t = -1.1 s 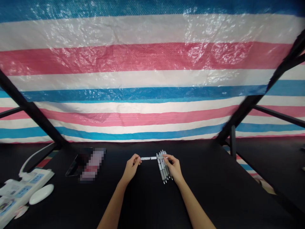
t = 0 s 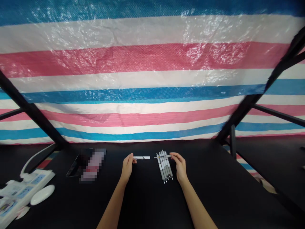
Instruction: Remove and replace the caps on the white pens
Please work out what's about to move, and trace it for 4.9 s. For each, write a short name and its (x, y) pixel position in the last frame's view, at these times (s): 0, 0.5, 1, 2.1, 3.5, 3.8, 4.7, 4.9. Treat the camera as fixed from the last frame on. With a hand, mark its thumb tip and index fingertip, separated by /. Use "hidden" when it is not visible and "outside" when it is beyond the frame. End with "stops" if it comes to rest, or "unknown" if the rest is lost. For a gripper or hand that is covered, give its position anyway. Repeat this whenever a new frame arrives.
gray pen grip cap with refill: (165, 156) (164, 157) (160, 159) (164, 155) (161, 158) stops
left hand: (133, 153)/(135, 161) (134, 153)/(136, 162) (135, 153)/(136, 163) (134, 153)/(133, 151) (148, 155)/(145, 155) (147, 155)/(146, 156) stops
right hand: (172, 155)/(170, 154) (170, 155)/(168, 155) (165, 158)/(164, 156) (170, 155)/(169, 153) (162, 160)/(161, 157) (162, 160)/(160, 157) (163, 159)/(160, 156) (162, 160)/(162, 158)

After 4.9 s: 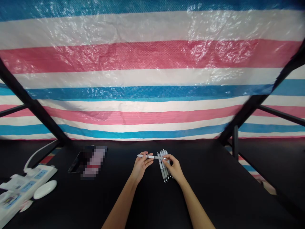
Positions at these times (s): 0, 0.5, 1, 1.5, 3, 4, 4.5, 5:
right hand: (163, 159)/(163, 157) (162, 160)/(161, 156) (164, 157)/(163, 167) (163, 158)/(162, 165) (163, 158)/(163, 167) (163, 159)/(161, 163) (162, 159)/(160, 163) (162, 160)/(159, 161)

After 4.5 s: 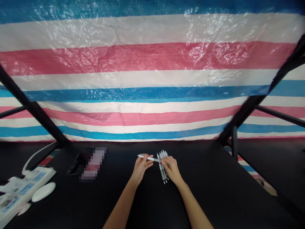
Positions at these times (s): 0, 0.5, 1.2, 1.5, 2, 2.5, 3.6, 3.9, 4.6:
white pen barrel: (147, 158) (147, 157) (140, 168) (140, 169) (142, 165) (142, 167) (142, 166) (136, 162) (135, 155)
gray pen grip cap with refill: (158, 160) (157, 161) (144, 184) (142, 186) (143, 180) (142, 183) (142, 181) (140, 174) hidden
left hand: (147, 154)/(147, 156) (146, 154)/(146, 156) (136, 152)/(136, 164) (139, 153)/(136, 164) (143, 150)/(140, 160) (144, 152)/(140, 161) (143, 150)/(140, 161) (138, 151)/(138, 151) (136, 156)/(138, 151)
right hand: (162, 160)/(160, 164) (161, 161)/(158, 162) (167, 156)/(163, 160) (167, 156)/(163, 161) (167, 156)/(163, 161) (167, 156)/(164, 161) (168, 155)/(164, 161) (167, 155)/(164, 161) (166, 157)/(165, 159)

